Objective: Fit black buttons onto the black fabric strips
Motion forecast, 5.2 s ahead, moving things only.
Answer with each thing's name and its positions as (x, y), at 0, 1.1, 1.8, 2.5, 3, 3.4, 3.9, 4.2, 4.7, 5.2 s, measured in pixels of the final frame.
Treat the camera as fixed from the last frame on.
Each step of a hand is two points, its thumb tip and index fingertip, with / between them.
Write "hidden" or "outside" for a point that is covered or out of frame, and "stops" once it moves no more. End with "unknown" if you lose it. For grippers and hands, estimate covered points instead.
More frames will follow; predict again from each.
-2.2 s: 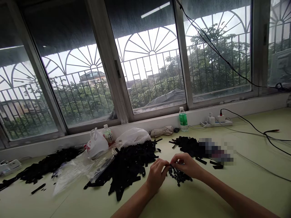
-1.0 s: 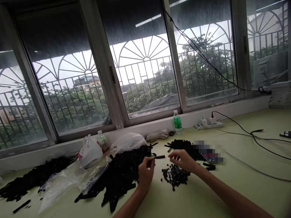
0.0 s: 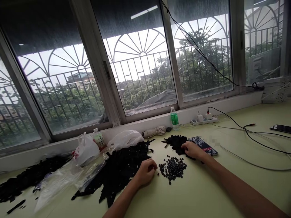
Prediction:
black fabric strip: hidden (184, 139) (170, 151) (167, 159) (164, 162) (165, 163) (164, 162) (180, 147) (189, 150) (186, 146)
left hand: (153, 170)/(158, 171) (159, 169)/(158, 169) (164, 167)/(166, 168) (162, 165)/(164, 165) (162, 165)/(163, 163) (162, 166)/(162, 169) (161, 165)/(163, 164) (161, 163)/(162, 165) (161, 165)/(164, 165) (163, 168)/(166, 169)
right hand: (186, 150)/(181, 150) (180, 140)/(181, 138) (166, 155)/(165, 153) (165, 163)/(163, 157) (166, 165)/(162, 162) (167, 166)/(162, 163) (165, 165)/(162, 166) (177, 147)/(175, 148) (188, 150)/(187, 151) (185, 146)/(184, 148)

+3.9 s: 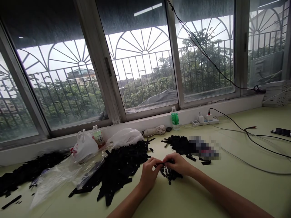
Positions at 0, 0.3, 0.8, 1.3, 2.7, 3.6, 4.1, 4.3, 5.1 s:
black fabric strip: (165, 162) (180, 147) (189, 150) (187, 147) (165, 165) (149, 162) hidden hidden hidden
black fabric strip: (191, 158) (191, 158) (191, 158) (191, 158) (191, 158) (192, 158) (187, 153) (182, 149) (168, 157)
left hand: (161, 164)/(163, 164) (161, 163)/(162, 165) (162, 165)/(165, 165) (163, 168)/(166, 169) (163, 169)/(163, 173) (142, 153)/(137, 152) (161, 169)/(165, 167) (161, 168)/(165, 168) (162, 171)/(167, 170)
right hand: (165, 165)/(162, 166) (178, 147)/(176, 148) (189, 151)/(187, 151) (185, 147)/(184, 148) (164, 172)/(167, 171) (187, 157)/(189, 157) (185, 151)/(183, 150) (181, 150)/(176, 147) (173, 162)/(164, 154)

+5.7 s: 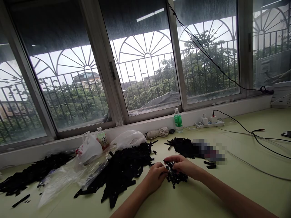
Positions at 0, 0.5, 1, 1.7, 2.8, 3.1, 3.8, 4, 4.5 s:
black fabric strip: (169, 165) (168, 165) (168, 165) (167, 165) (163, 166) (163, 167) (161, 167) stops
left hand: (167, 174)/(170, 175) (167, 175)/(170, 175) (167, 175)/(170, 175) (164, 168)/(166, 170) (165, 168)/(162, 164) (165, 167)/(164, 167) (161, 165)/(161, 164) stops
right hand: (176, 169)/(165, 161) (176, 170)/(165, 161) (175, 170)/(164, 162) (174, 172)/(163, 160) (169, 175)/(158, 160) (169, 176)/(157, 161) (178, 155)/(176, 157) (178, 157)/(178, 160) (187, 163)/(185, 164)

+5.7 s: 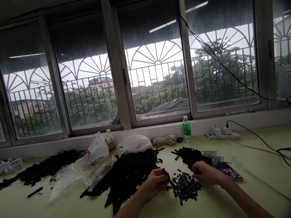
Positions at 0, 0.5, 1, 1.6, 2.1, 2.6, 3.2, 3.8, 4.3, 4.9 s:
black fabric strip: (168, 178) (173, 181) (171, 182) (172, 181) (172, 183) (173, 183) (157, 173) hidden hidden hidden
black fabric strip: hidden hidden hidden hidden hidden hidden (221, 180) (218, 179) (210, 179) (197, 174)
left hand: (168, 177)/(168, 176) (174, 183)/(173, 182) (172, 179)/(171, 179) (172, 179)/(171, 179) (174, 179)/(170, 180) (175, 179)/(171, 182) (153, 162)/(150, 162) (171, 183)/(173, 184) (167, 186)/(170, 189) (169, 189)/(170, 188)
right hand: (196, 175)/(196, 177) (173, 177)/(173, 179) (171, 178)/(171, 180) (171, 177)/(171, 180) (171, 180)/(173, 179) (172, 181)/(174, 181) (197, 168)/(200, 171) (229, 185)/(228, 181) (216, 184)/(217, 180) (199, 170)/(198, 173)

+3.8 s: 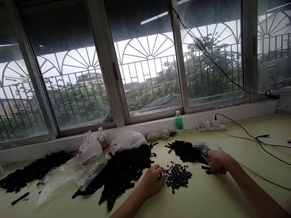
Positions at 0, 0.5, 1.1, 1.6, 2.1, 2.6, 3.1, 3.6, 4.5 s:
black fabric strip: (206, 168) (199, 168) (188, 165) (177, 159) (177, 158) (172, 157) (173, 159) (171, 162) (168, 163)
left hand: (164, 176)/(166, 176) (160, 179)/(163, 181) (162, 181)/(163, 181) (165, 179)/(167, 180) (165, 176)/(167, 179) (161, 170)/(162, 172) (150, 161)/(152, 161) (163, 181)/(164, 180) (162, 185)/(167, 184)
right hand: (216, 172)/(215, 169) (204, 173)/(206, 168) (190, 161)/(189, 164) (177, 151)/(175, 155) (177, 156)/(175, 154) (174, 162)/(170, 155) (175, 162)/(177, 159) (173, 165)/(169, 158) (169, 172)/(163, 154)

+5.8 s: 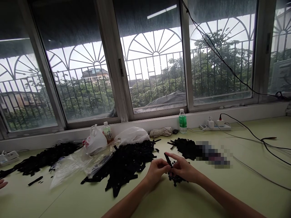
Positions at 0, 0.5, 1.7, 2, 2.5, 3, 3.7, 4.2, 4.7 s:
black fabric strip: (168, 160) (167, 161) (162, 160) (162, 160) (162, 160) (163, 162) (166, 164) stops
left hand: (171, 167)/(170, 169) (171, 167)/(168, 164) (162, 160)/(160, 160) (163, 161)/(161, 161) (162, 160)/(161, 160) (164, 161)/(162, 161) (169, 167)/(167, 166) stops
right hand: (170, 169)/(165, 153) (169, 171)/(163, 154) (173, 169)/(171, 171) (174, 170)/(172, 172) (174, 171)/(172, 172) (174, 171)/(173, 172) (171, 167)/(168, 166) stops

